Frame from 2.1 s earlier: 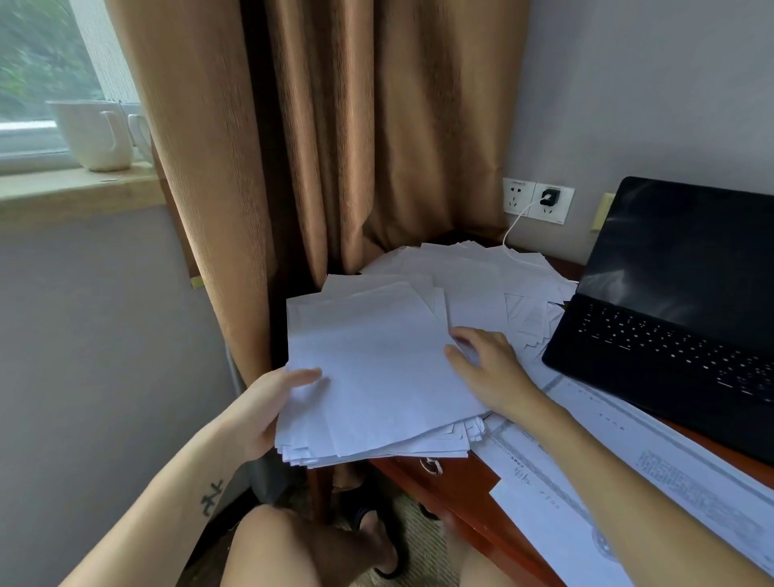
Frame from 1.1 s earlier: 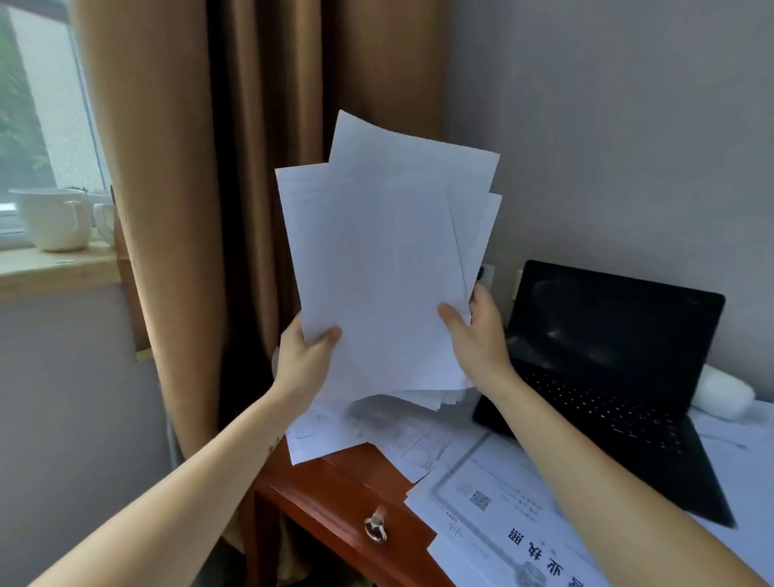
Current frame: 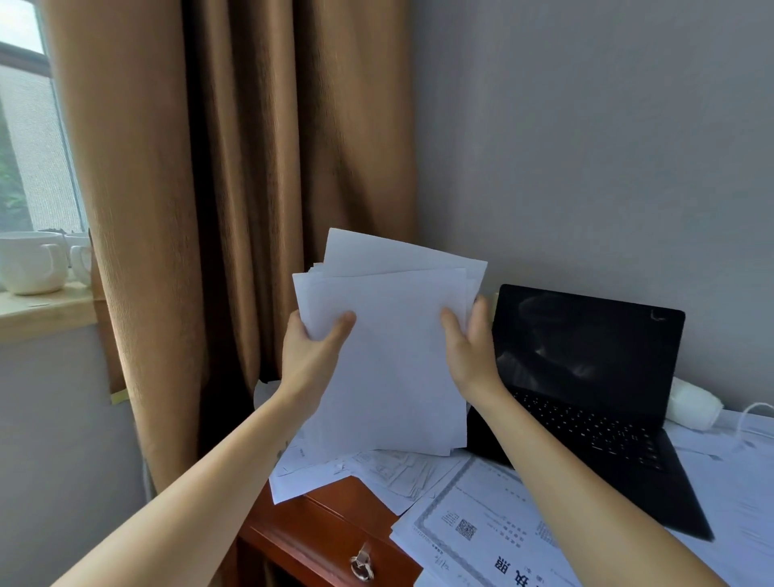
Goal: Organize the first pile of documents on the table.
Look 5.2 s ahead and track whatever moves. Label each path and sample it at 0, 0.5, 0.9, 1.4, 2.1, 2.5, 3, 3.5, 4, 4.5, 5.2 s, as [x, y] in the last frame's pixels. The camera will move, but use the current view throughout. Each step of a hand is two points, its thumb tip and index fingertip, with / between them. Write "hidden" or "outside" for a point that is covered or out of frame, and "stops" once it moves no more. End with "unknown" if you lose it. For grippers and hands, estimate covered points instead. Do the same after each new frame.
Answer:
thick stack of white papers: [387, 353] [390, 357] [385, 360] [389, 363] [382, 355] [343, 404] [267, 468] [233, 501] [243, 498] [248, 501] [198, 491]
bunch of white sheets with blank backs: [372, 381] [372, 381] [372, 381] [372, 381] [372, 381] [372, 381] [372, 381] [360, 392] [350, 374] [349, 400] [353, 405]
left hand: [350, 313]/[323, 308] [357, 313]/[332, 301] [360, 314]/[331, 302] [355, 323]/[329, 312] [334, 384]/[343, 377] [317, 424]/[306, 403] [231, 509]/[225, 483] [187, 559]/[180, 527] [195, 562]/[185, 527] [205, 567]/[186, 539] [156, 576]/[144, 539]
right hand: [450, 309]/[455, 293] [465, 281]/[502, 230] [415, 282]/[405, 252] [376, 295]/[362, 253] [436, 371]/[434, 348] [400, 383]/[389, 369] [369, 436]/[360, 416] [362, 442]/[369, 409] [389, 400]/[380, 398] [364, 408]/[353, 408] [378, 402]/[373, 398]

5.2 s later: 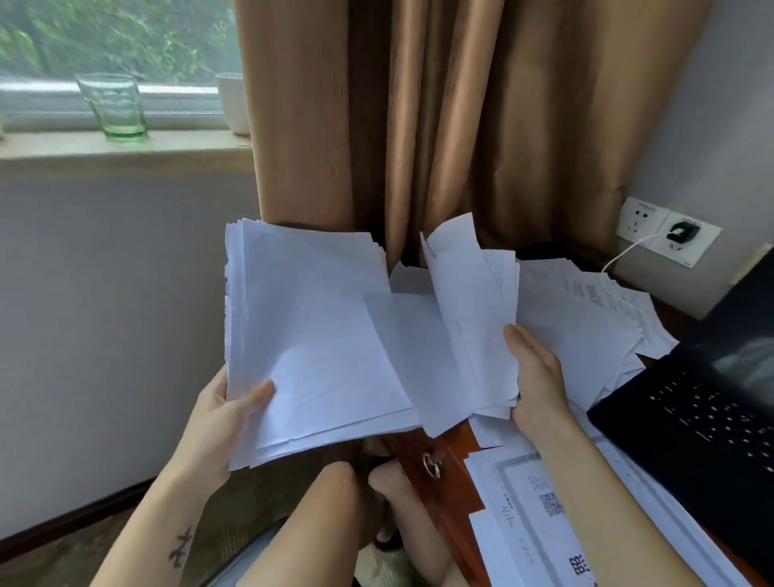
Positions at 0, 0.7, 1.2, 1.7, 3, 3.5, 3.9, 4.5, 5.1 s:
thick stack of white papers: [314, 339] [344, 322] [372, 366] [360, 371] [387, 375] [380, 373] [362, 375] [366, 368] [367, 378]
bunch of white sheets with blank backs: [466, 324] [496, 303] [433, 324] [411, 354] [394, 372] [385, 369] [368, 371] [370, 360] [409, 344]
left hand: [274, 386]/[271, 356] [279, 360]/[282, 324] [338, 378]/[339, 357] [292, 310]/[342, 345] [345, 358]/[343, 331] [330, 361]/[333, 339] [314, 367]/[318, 349] [320, 361]/[326, 344] [324, 343]/[327, 320]
right hand: [504, 330]/[500, 323] [535, 315]/[525, 308] [457, 330]/[439, 330] [418, 368]/[403, 390] [486, 361]/[484, 331] [502, 360]/[509, 331] [474, 372]/[480, 339] [439, 351]/[452, 337] [471, 364]/[486, 347]

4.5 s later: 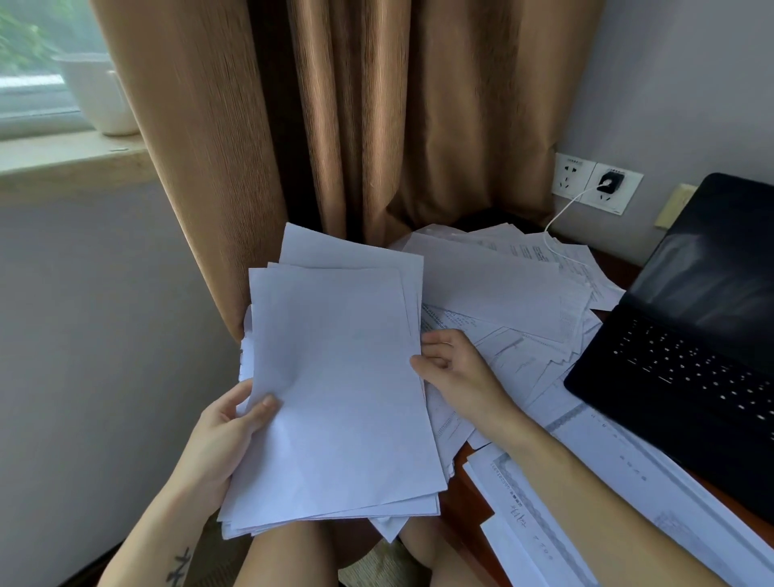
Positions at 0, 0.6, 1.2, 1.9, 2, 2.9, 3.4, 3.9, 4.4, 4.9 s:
thick stack of white papers: [335, 393] [338, 405] [344, 407] [347, 407] [349, 405] [382, 422] [368, 394] [351, 394] [346, 392] [308, 354]
bunch of white sheets with blank backs: [339, 385] [378, 356] [372, 365] [377, 361] [378, 359] [396, 416] [373, 387] [354, 388] hidden hidden
single blank white sheet: hidden hidden hidden hidden hidden hidden hidden hidden [471, 302] [455, 319]
left hand: [280, 398]/[283, 377] [281, 378]/[278, 349] [282, 384]/[257, 345] [283, 387]/[257, 348] [283, 387]/[258, 348] [266, 360]/[267, 340] [292, 408]/[277, 346] [301, 386]/[285, 380] [299, 403]/[301, 381] [261, 381]/[255, 356]
right hand: [412, 356]/[421, 337] [446, 362]/[457, 339] [487, 414]/[493, 390] [453, 369]/[454, 362] [440, 360]/[447, 354] [458, 380]/[456, 367] [440, 341]/[440, 340] [423, 352]/[428, 338] [442, 331]/[449, 303] [454, 301]/[438, 312]

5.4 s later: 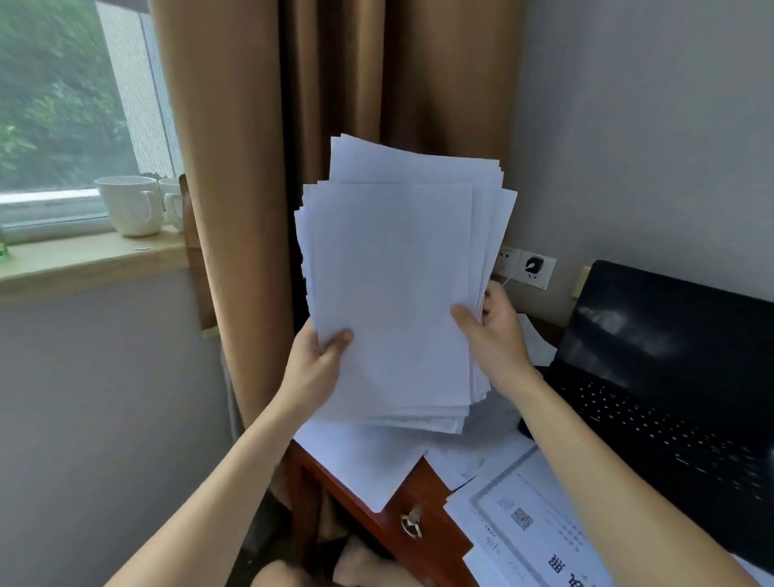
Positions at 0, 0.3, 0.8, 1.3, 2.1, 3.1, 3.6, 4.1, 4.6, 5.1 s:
thick stack of white papers: [393, 290] [411, 321] [408, 319] [409, 316] [413, 342] [374, 400] [343, 427] [264, 413] [256, 405] [270, 406]
single blank white sheet: [369, 450] [369, 450] [369, 450] [369, 450] [369, 450] hidden hidden [377, 421] [387, 400] [441, 343]
left hand: [347, 332]/[351, 307] [374, 329]/[361, 311] [365, 272]/[356, 263] [363, 272]/[350, 262] [375, 309]/[350, 295] [329, 427]/[325, 409] [297, 464]/[295, 442] [218, 467]/[217, 451] [213, 463]/[210, 447] [228, 463]/[224, 444]
right hand: [455, 307]/[462, 284] [467, 329]/[474, 308] [472, 284]/[476, 273] [481, 273]/[475, 273] [486, 281]/[483, 304] [429, 383]/[427, 361] [403, 396]/[383, 379] [388, 500]/[380, 414] [459, 405]/[441, 392] [497, 357]/[493, 359]

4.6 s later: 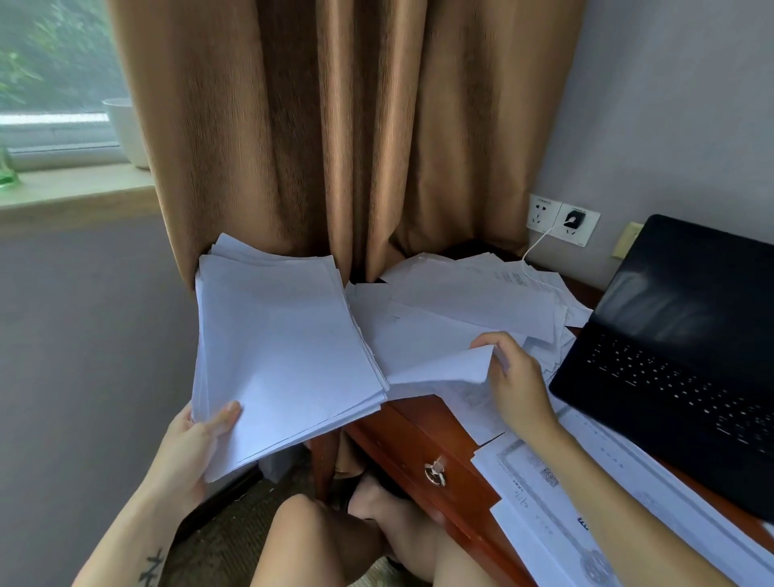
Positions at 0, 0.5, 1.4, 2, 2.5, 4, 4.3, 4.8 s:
thick stack of white papers: [281, 351] [295, 352] [348, 389] [319, 379] [313, 379] [286, 360] [293, 374] [321, 380]
single blank white sheet: [423, 353] [487, 296] [346, 375] hidden hidden hidden hidden hidden
few sheets with printed tables: [469, 405] [469, 405] [469, 405] [445, 355] [438, 331] [416, 284] [259, 318] [308, 383]
left hand: [240, 406]/[236, 389] [255, 406]/[250, 388] [268, 394]/[296, 401] [265, 423]/[263, 406] [262, 424]/[261, 405] [225, 415]/[228, 391] [236, 421]/[237, 396] [258, 435]/[263, 405]
right hand: [490, 363]/[472, 348] [538, 315]/[532, 317] [405, 357]/[405, 319] [442, 390]/[454, 349] [479, 343]/[473, 358] [460, 278]/[444, 273] [357, 331]/[347, 313] [372, 441]/[354, 443]

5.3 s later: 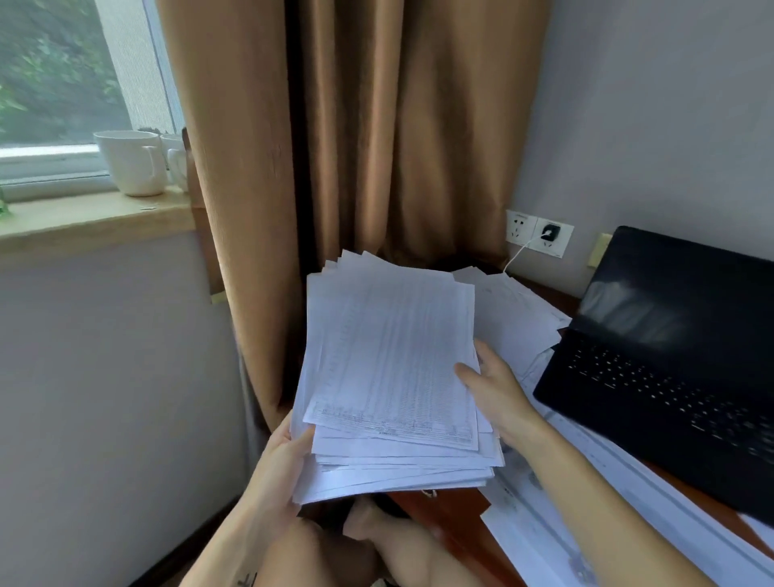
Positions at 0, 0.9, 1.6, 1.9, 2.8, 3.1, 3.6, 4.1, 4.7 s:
thick stack of white papers: [389, 381] [323, 384] [269, 386] [274, 389] [350, 380] [342, 396] [338, 400] stops
few sheets with printed tables: [394, 358] [327, 365] [273, 370] [277, 372] [352, 363] hidden hidden hidden hidden
bunch of sheets with printed text: [395, 360] [395, 360] [406, 346] [397, 350] [423, 272] [380, 367] [407, 382] [396, 387] [391, 465]
left hand: [331, 428]/[337, 404] [291, 436]/[290, 414] [234, 445]/[231, 428] [236, 447]/[233, 430] [313, 424]/[309, 408] [302, 412]/[312, 412] [317, 425]/[311, 406] [328, 438]/[314, 409] [281, 392]/[306, 428]
right hand: [457, 365]/[449, 341] [423, 387]/[419, 352] [399, 377]/[412, 358] [424, 372]/[412, 340] [455, 302]/[459, 303] [437, 413]/[413, 397] [470, 408]/[477, 378] [447, 371]/[457, 360] [440, 419]/[428, 400]

